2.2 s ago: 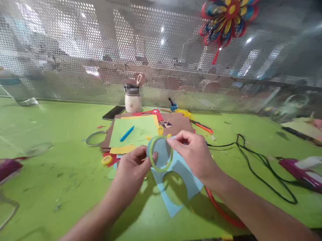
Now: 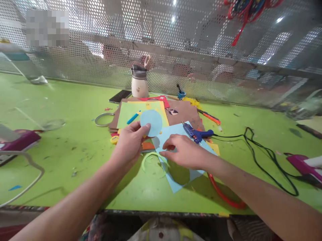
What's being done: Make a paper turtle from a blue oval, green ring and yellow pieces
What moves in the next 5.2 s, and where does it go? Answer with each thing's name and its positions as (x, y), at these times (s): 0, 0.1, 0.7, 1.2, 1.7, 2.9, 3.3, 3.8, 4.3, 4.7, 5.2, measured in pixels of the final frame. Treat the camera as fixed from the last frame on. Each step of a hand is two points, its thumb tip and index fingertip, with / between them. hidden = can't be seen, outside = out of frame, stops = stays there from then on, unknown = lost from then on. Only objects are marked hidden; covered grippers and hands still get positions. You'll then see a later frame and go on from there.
green paper ring: (153, 165) (153, 162) (179, 135) (178, 134) (174, 134) (178, 164) (172, 138) (173, 140) stops
blue paper oval with yellow head and legs: (151, 123) (147, 120) (118, 105) (165, 123) (163, 125) (163, 130) (171, 135) stops
left hand: (154, 124)/(154, 124) (150, 120)/(150, 121) (119, 108)/(116, 109) (165, 126)/(170, 123) (166, 126)/(167, 124) (167, 131)/(166, 132) (175, 139)/(171, 140) (175, 142)/(172, 141) (177, 142)/(174, 142) stops
right hand: (161, 154)/(164, 154) (156, 157)/(161, 156) (177, 128)/(177, 136) (183, 122)/(176, 131) (185, 125)/(179, 132) (186, 146)/(187, 153) (180, 126)/(179, 126) (181, 126)/(178, 126) (181, 126)/(180, 123) stops

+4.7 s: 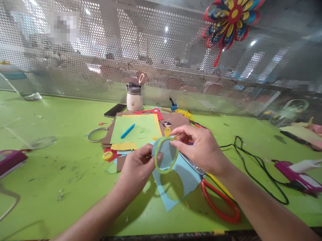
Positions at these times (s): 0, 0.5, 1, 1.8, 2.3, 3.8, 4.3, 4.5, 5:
green paper ring: (167, 155) (167, 155) (168, 155) (168, 156) (168, 156) (169, 214) (166, 214) (166, 211) (168, 199)
blue paper oval with yellow head and legs: (165, 152) (165, 152) (165, 152) (165, 153) (165, 153) (145, 140) (150, 144) (152, 145) (148, 144)
left hand: (169, 158)/(166, 158) (169, 158)/(166, 158) (169, 158)/(167, 157) (169, 159)/(167, 158) (168, 160)/(166, 160) (147, 141)/(147, 141) (152, 146)/(153, 144) (153, 147)/(155, 145) (149, 145)/(152, 142)
right hand: (172, 142)/(170, 137) (172, 142)/(172, 139) (173, 142)/(172, 141) (173, 141)/(173, 141) (173, 141)/(171, 141) (166, 201)/(164, 194) (168, 194)/(167, 196) (165, 194)/(162, 189) (172, 192)/(169, 196)

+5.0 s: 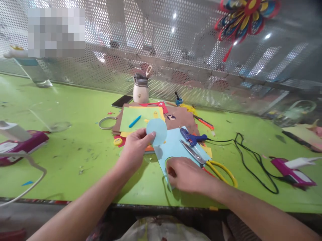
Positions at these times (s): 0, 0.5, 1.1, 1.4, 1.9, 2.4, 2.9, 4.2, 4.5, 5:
green paper ring: (171, 179) (187, 145) (177, 144) (178, 143) (182, 145) (172, 149) (176, 146) (172, 142) (176, 146) (175, 143)
blue paper oval with yellow head and legs: (156, 132) (162, 135) (167, 138) (166, 137) (167, 138) (171, 142) (175, 144) (171, 140) (170, 139) (175, 142)
left hand: (157, 133)/(160, 131) (163, 135)/(165, 134) (168, 138)/(171, 136) (168, 137)/(170, 135) (169, 139)/(169, 138) (177, 146)/(173, 146) (177, 145)/(177, 146) (174, 142)/(173, 144) (174, 141)/(172, 142) (177, 144)/(175, 146)
right hand: (175, 174)/(172, 178) (184, 142)/(182, 143) (176, 140)/(174, 140) (174, 143)/(172, 141) (186, 140)/(186, 142) (175, 139)/(175, 139) (179, 132)/(180, 137) (178, 134)/(179, 140) (179, 137)/(184, 141) (179, 131)/(181, 134)

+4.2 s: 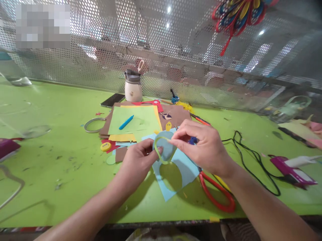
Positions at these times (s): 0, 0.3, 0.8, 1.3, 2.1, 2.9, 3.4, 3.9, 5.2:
green paper ring: (165, 150) (170, 156) (169, 151) (170, 151) (170, 150) (172, 155) (172, 167) (172, 167) hidden
blue paper oval with yellow head and legs: (165, 146) (163, 145) (169, 148) (168, 149) (169, 148) (168, 149) (156, 141) (168, 152) (167, 162)
left hand: (168, 149)/(167, 150) (168, 148)/(166, 148) (171, 151)/(169, 153) (172, 152)/(166, 157) (172, 152)/(165, 158) (171, 152)/(168, 156) (159, 142)/(159, 141) (168, 154)/(168, 155) (159, 147)/(159, 153)
right hand: (172, 140)/(173, 147) (173, 145)/(179, 149) (173, 135)/(175, 139) (172, 135)/(176, 139) (173, 134)/(176, 140) (174, 135)/(178, 136) (181, 136)/(182, 140) (173, 145)/(175, 151) (172, 148)/(176, 155)

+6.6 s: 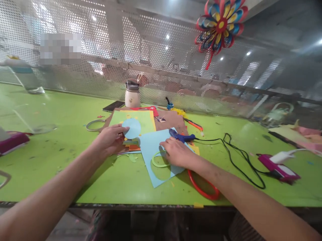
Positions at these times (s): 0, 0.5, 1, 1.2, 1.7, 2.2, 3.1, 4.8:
green paper ring: (162, 159) (161, 158) (157, 148) (157, 154) (159, 150) (157, 157) hidden (158, 156)
blue paper oval with yellow head and legs: hidden (132, 126) (140, 134) (141, 136) (151, 147) (157, 150) (152, 144) (157, 154)
right hand: (161, 153)/(159, 147) (159, 149)/(159, 145) (160, 145)/(160, 142) (161, 146)/(161, 144) (167, 149)/(157, 139) (177, 138)/(172, 138) (183, 145)/(186, 150) (162, 150)/(165, 152)

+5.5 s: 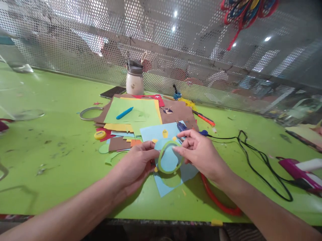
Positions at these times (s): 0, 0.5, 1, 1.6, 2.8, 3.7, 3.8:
green paper ring: (170, 157) (169, 165) (169, 166) (168, 166) (162, 160) stops
blue paper oval with yellow head and legs: (167, 155) (167, 157) (167, 158) (166, 158) (160, 151) (163, 156) (163, 156)
left hand: (165, 156)/(163, 150) (165, 155)/(163, 151) (167, 149)/(168, 149) (174, 159)/(171, 151) (167, 152)/(164, 146) (169, 156)/(166, 151) (169, 156)/(167, 151)
right hand: (173, 147)/(177, 139) (171, 151)/(173, 137) (170, 152)/(172, 138) (170, 152)/(171, 138) (171, 158)/(169, 144) (173, 154)/(171, 142) (173, 154)/(171, 142)

